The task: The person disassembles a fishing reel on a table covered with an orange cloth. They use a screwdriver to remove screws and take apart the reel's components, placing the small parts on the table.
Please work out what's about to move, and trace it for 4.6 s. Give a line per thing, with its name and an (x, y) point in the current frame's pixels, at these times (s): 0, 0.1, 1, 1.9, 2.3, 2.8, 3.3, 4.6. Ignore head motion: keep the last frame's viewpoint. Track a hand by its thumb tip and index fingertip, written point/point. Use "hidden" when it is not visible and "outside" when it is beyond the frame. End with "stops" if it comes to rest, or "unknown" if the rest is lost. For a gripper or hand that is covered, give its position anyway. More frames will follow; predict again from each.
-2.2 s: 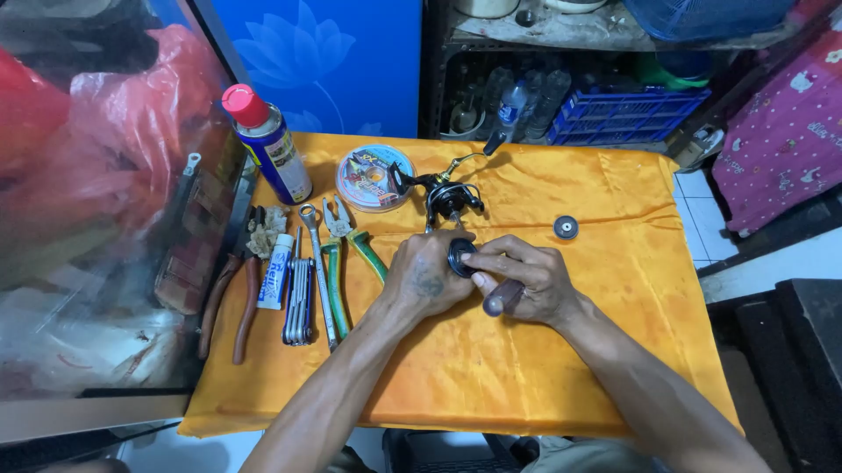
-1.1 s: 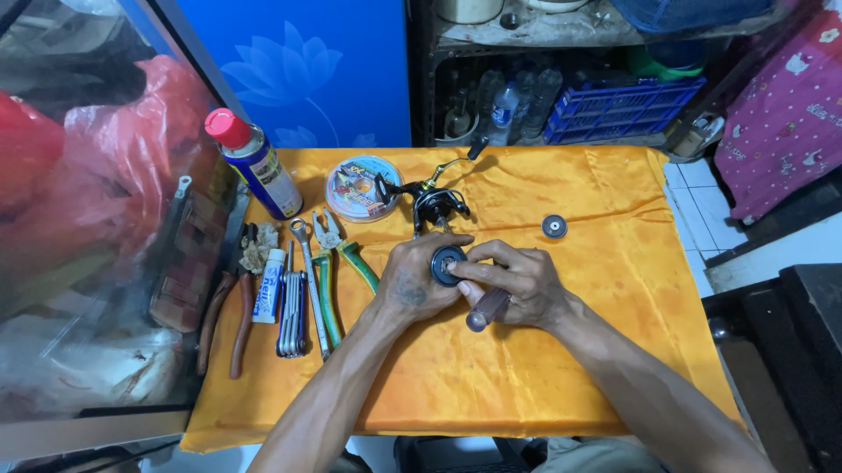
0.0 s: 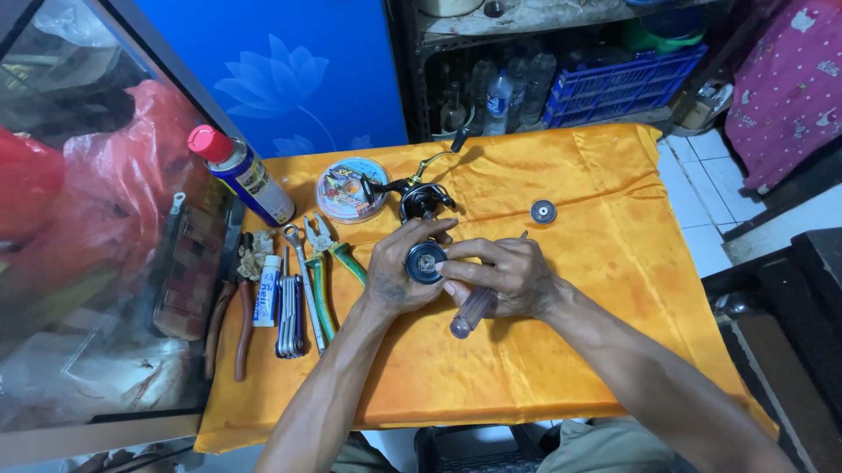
screwdriver with translucent handle: (483, 297) (483, 298) (480, 299) (478, 297) (477, 299) (485, 290) (486, 291) (458, 292)
left hand: (462, 267)/(455, 224) (463, 270)/(454, 222) (466, 270)/(455, 222) (462, 270)/(452, 227) (461, 271)/(456, 226) (466, 263)/(469, 226) (464, 271)/(468, 223) (444, 251)/(434, 203)
right hand: (449, 280)/(437, 271) (450, 281)/(436, 273) (447, 285)/(434, 274) (448, 286)/(425, 269) (446, 286)/(424, 267) (442, 285)/(433, 248) (442, 290)/(436, 259) (431, 274)/(425, 266)

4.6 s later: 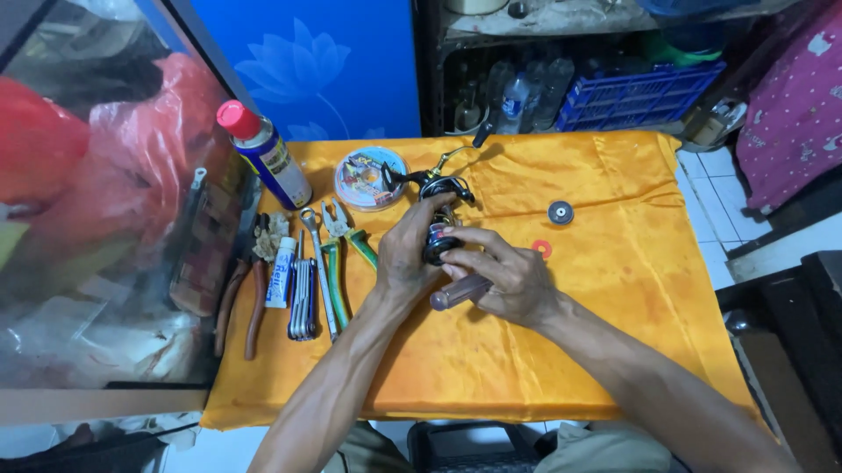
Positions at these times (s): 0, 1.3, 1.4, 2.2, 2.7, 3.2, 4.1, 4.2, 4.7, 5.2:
black reel spool: (441, 240) (455, 232) (452, 236) (450, 236) (450, 236) (448, 236) (451, 266) stops
screwdriver with translucent handle: (475, 286) (509, 269) (507, 269) (510, 264) (509, 265) (507, 268) (503, 293) (503, 294) (499, 298) (497, 306)
left hand: (460, 246)/(455, 197) (479, 249)/(467, 205) (471, 244)/(461, 209) (470, 254)/(450, 238) (467, 250)/(450, 232) (464, 240)/(455, 210) (487, 272)/(475, 271) (487, 273)/(475, 273) (489, 276)/(491, 252) (491, 299)/(490, 212)
right hand: (448, 267)/(443, 259) (470, 246)/(474, 232) (470, 245)/(471, 234) (472, 243)/(471, 232) (472, 244)/(465, 233) (466, 255)/(471, 227) (449, 298)/(458, 252) (449, 300)/(458, 252) (450, 300)/(455, 258) (452, 295)/(452, 275)

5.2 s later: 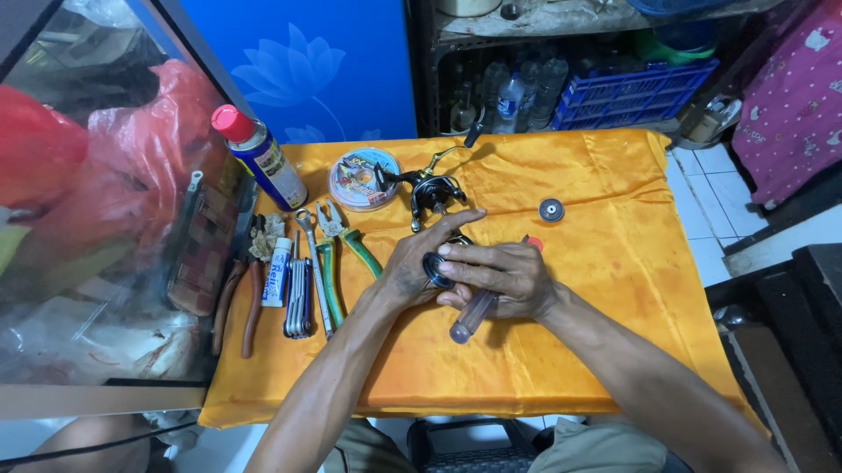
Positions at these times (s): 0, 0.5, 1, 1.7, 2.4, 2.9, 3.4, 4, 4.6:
black reel spool: (441, 267) (453, 258) (471, 248) (478, 253) stops
screwdriver with translucent handle: (485, 300) (546, 196) (561, 203) (560, 200) (572, 233) (543, 198) (543, 198) hidden hidden
small round black drag knob: (551, 210) (551, 210) (551, 210) (551, 210) (538, 209) (485, 203) (483, 192) (487, 190) (487, 186)
small red washer: (534, 244) (534, 244) (534, 244) (534, 244) (534, 244) (529, 241) (515, 221) (495, 193) (490, 190)
left hand: (481, 293)/(479, 208) (482, 276)/(476, 213) (492, 267)/(483, 223) (515, 287)/(491, 224) (527, 222)/(519, 215) (483, 207)/(476, 197) (479, 207)/(476, 184) (477, 202)/(468, 177) (482, 200)/(472, 169)
right hand: (442, 290)/(441, 270) (516, 187)/(538, 149) (542, 223)/(552, 205) (531, 212)/(546, 209) (545, 204)/(548, 192) (532, 257)/(533, 239) (524, 243)/(526, 236) (499, 196)/(497, 186) (494, 197)/(496, 179)

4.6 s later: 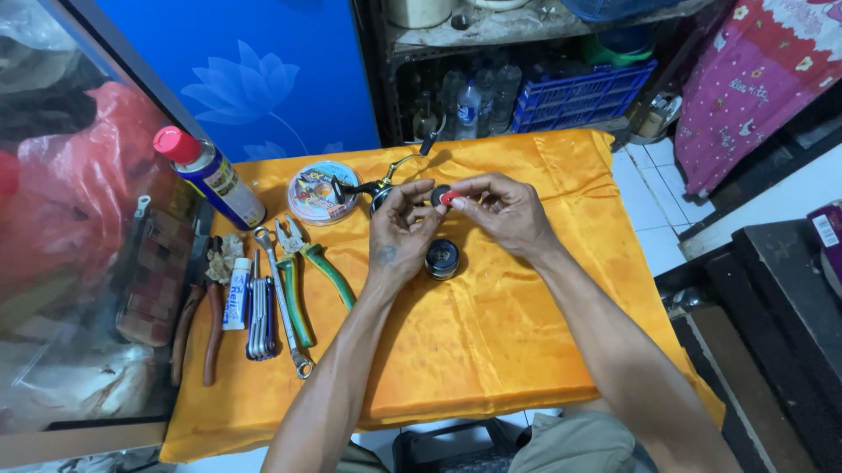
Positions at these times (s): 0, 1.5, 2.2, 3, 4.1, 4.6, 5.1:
black reel spool: (441, 258) (441, 258) (441, 258) (446, 256) (474, 220) stops
small round black drag knob: (441, 196) (449, 211) (452, 209) (472, 195) (489, 206) hidden hidden
small red washer: (449, 198) (451, 212) (452, 209) (472, 195) (489, 206) hidden hidden
left hand: (442, 208)/(429, 179) (444, 207)/(443, 187) (442, 209)/(440, 184) (469, 276)/(448, 226) (389, 182)/(387, 180) (315, 193)/(345, 185) (288, 212)/(317, 183)
right hand: (452, 205)/(453, 187) (454, 206)/(453, 194) (458, 207)/(464, 182) (479, 202)/(469, 178) (469, 199)/(465, 185) (410, 206)/(404, 180) (419, 173)/(409, 169)

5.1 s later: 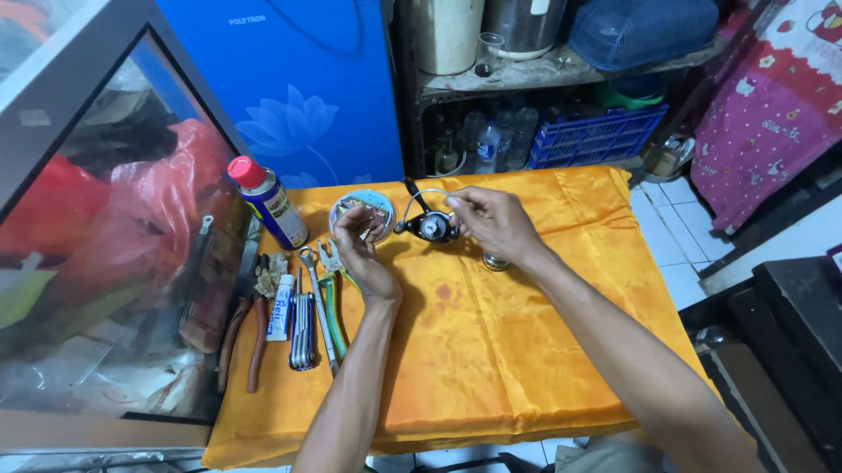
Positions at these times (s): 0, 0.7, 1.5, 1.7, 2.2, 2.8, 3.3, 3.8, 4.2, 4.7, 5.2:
black and gold fishing reel body: (429, 225) (398, 247) (424, 255) (427, 254) (429, 255) (431, 264) (453, 266) (461, 261) (460, 260) (445, 252) (447, 252)
left hand: (337, 232)/(362, 208) (361, 236)/(412, 226) (401, 234)/(439, 237) (406, 231)/(440, 231) (408, 236)/(443, 233) (401, 240)/(443, 234) (430, 238)/(470, 232) (445, 230)/(476, 236) (438, 239)/(462, 240) (461, 258)/(436, 218) (465, 261)/(435, 220)
right hand: (454, 201)/(444, 197) (487, 225)/(485, 196) (511, 231)/(513, 183) (539, 253)/(539, 216) (504, 236)/(498, 205) (499, 245)/(499, 188) (460, 303)/(460, 252) (481, 277)/(471, 247) (475, 269)/(476, 244) (475, 278)/(471, 263) (481, 274)/(478, 266)

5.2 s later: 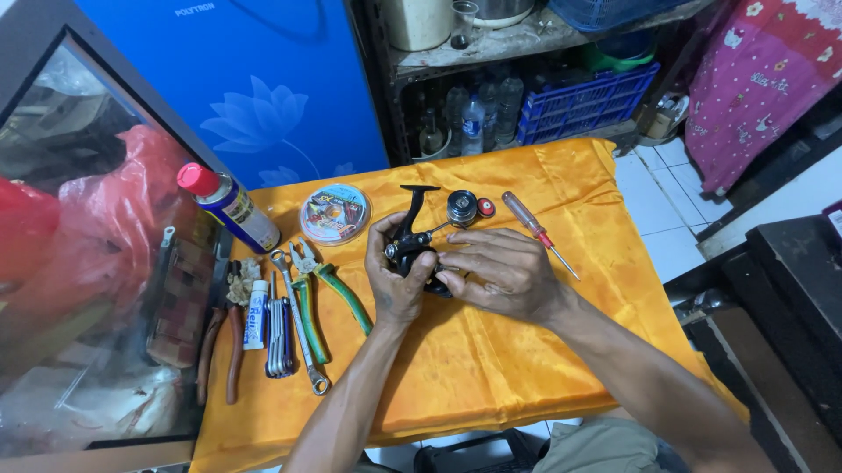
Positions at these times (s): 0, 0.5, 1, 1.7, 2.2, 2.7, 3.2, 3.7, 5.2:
black and gold fishing reel body: (412, 247) (411, 249) (430, 261) (429, 260) (422, 251) (413, 251) (413, 251) (416, 250) (420, 254)
left hand: (430, 256)/(401, 213) (431, 258)/(401, 213) (422, 243)/(440, 222) (417, 241)/(434, 235) (424, 255)/(419, 217) (426, 257)/(402, 217) (428, 260)/(400, 217) (435, 264)/(404, 217) (405, 243)/(406, 214)
right hand: (443, 271)/(439, 264) (442, 274)/(435, 266) (438, 270)/(433, 256) (444, 267)/(438, 261) (438, 274)/(439, 260) (440, 275)/(443, 262) (440, 281)/(447, 265) (445, 280)/(451, 261) (447, 258)/(434, 245)

